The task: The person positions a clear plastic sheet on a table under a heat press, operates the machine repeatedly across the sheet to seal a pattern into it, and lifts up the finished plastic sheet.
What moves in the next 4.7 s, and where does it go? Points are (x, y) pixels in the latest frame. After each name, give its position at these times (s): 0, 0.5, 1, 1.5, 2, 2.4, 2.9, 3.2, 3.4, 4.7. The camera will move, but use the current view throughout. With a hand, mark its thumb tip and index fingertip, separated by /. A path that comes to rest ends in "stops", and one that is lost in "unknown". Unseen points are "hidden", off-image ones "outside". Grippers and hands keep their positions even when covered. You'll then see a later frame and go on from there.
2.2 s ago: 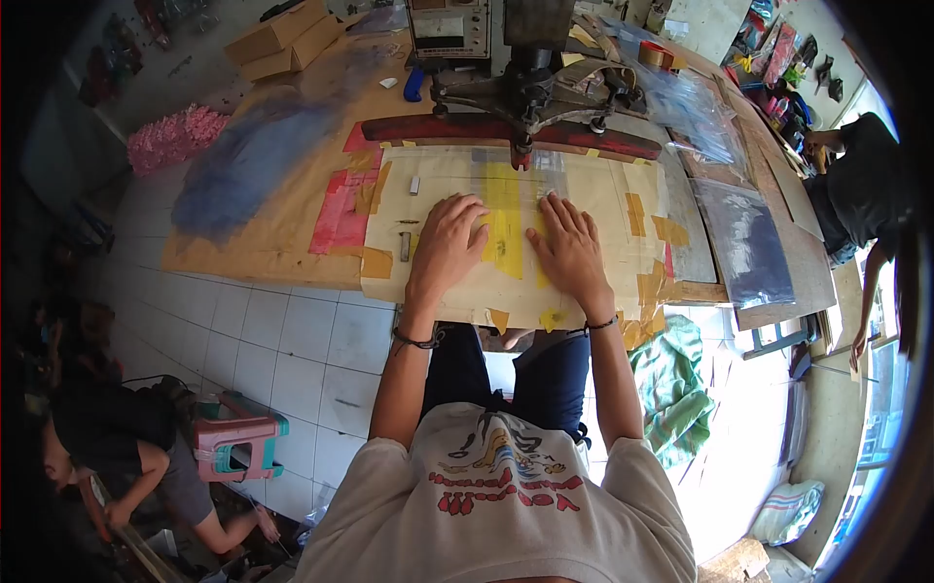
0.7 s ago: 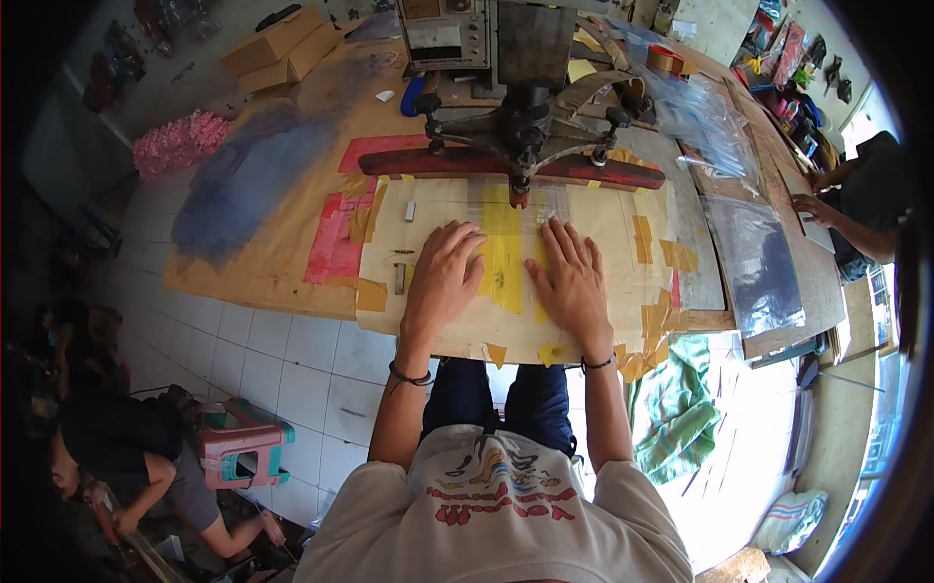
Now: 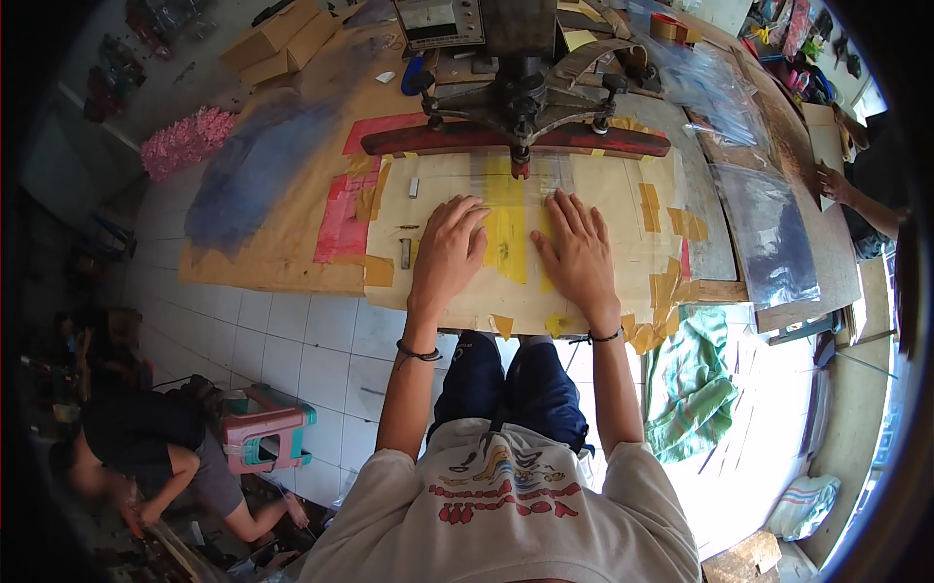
clear plastic sheet: (520, 192) (520, 192) (520, 191) (521, 191) (521, 192) (520, 192) (521, 193) (519, 192) (522, 192) (519, 212)

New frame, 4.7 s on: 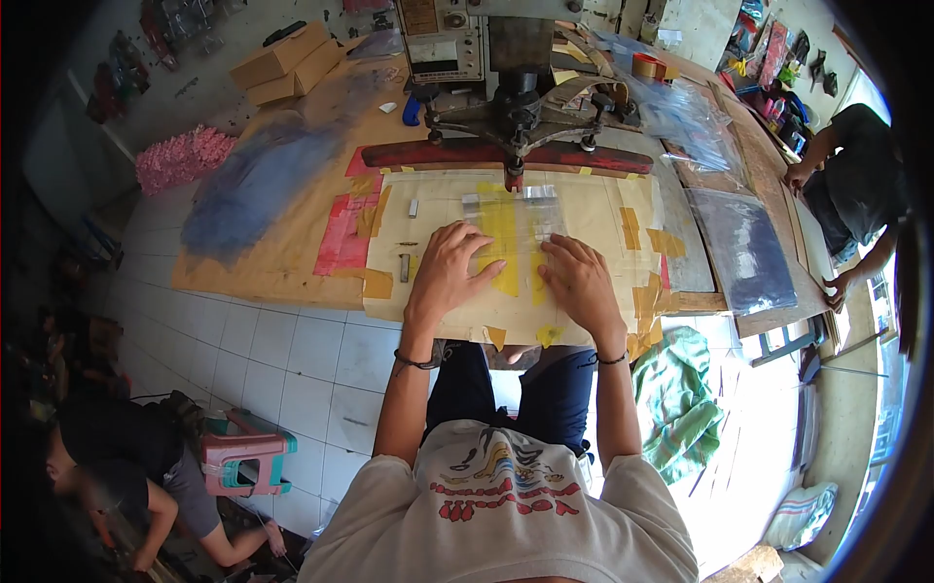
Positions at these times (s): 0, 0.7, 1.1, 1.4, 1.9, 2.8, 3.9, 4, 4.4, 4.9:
clear plastic sheet: (512, 230) (509, 217) stops
left hand: (497, 263)/(487, 240) (494, 255)/(484, 217) (498, 234)/(481, 197) (487, 229)/(476, 194) (486, 230)/(477, 196) unknown
right hand: (544, 270)/(547, 246) (546, 236)/(545, 220) (534, 221)/(540, 196) stops

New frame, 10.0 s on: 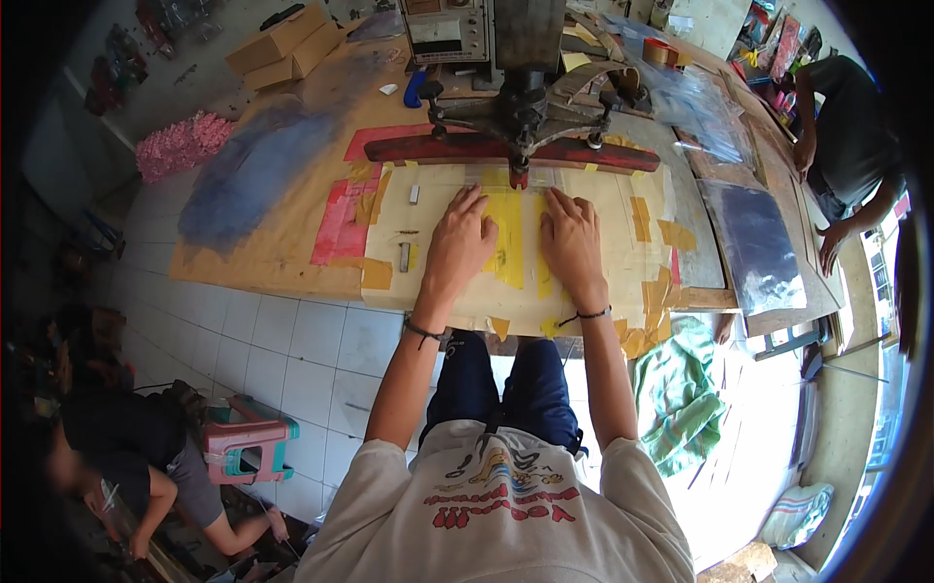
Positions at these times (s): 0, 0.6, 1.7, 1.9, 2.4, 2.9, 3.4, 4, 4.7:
right hand: (548, 215)/(549, 189) (546, 217)/(549, 192) (546, 220)/(550, 192) (547, 220)/(550, 192) (546, 220)/(549, 192) (546, 220)/(550, 193) (546, 220)/(549, 191) (547, 219)/(546, 195) (552, 223)/(544, 217)

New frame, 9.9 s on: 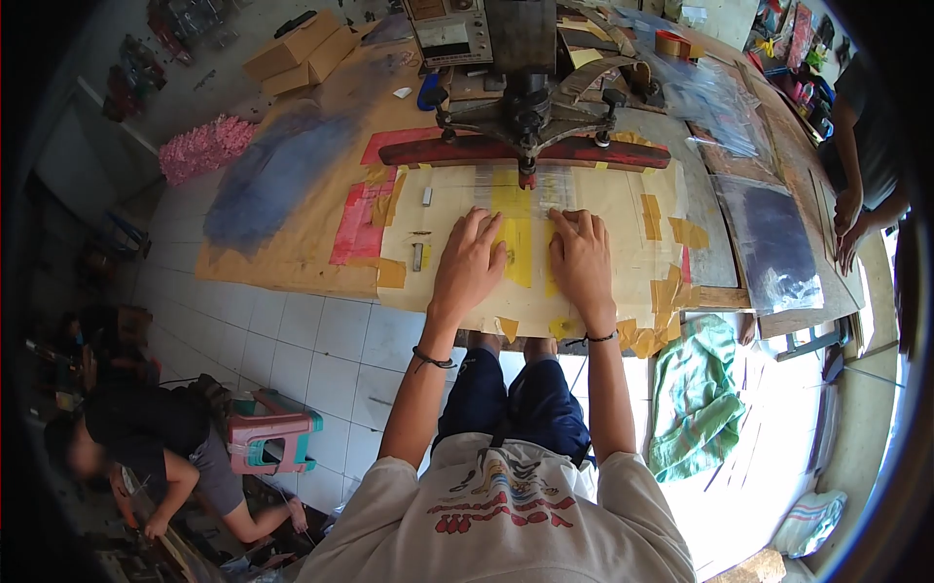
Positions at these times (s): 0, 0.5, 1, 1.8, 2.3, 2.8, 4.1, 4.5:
clear plastic sheet: (522, 204) (523, 203) (522, 203) (520, 203) (529, 275) (526, 229) (520, 191) (521, 190)
left hand: (500, 246)/(497, 215) (500, 245)/(497, 215) (500, 245)/(496, 216) (499, 244)/(494, 215) (493, 279)/(487, 261) (507, 256)/(492, 227) (515, 222)/(497, 198) (515, 220)/(496, 196)
right hand: (560, 237)/(555, 213) (560, 238)/(555, 212) (560, 239)/(554, 212) (557, 240)/(553, 215) (563, 270)/(571, 246) (541, 262)/(565, 219) (539, 224)/(553, 198) (539, 223)/(552, 197)

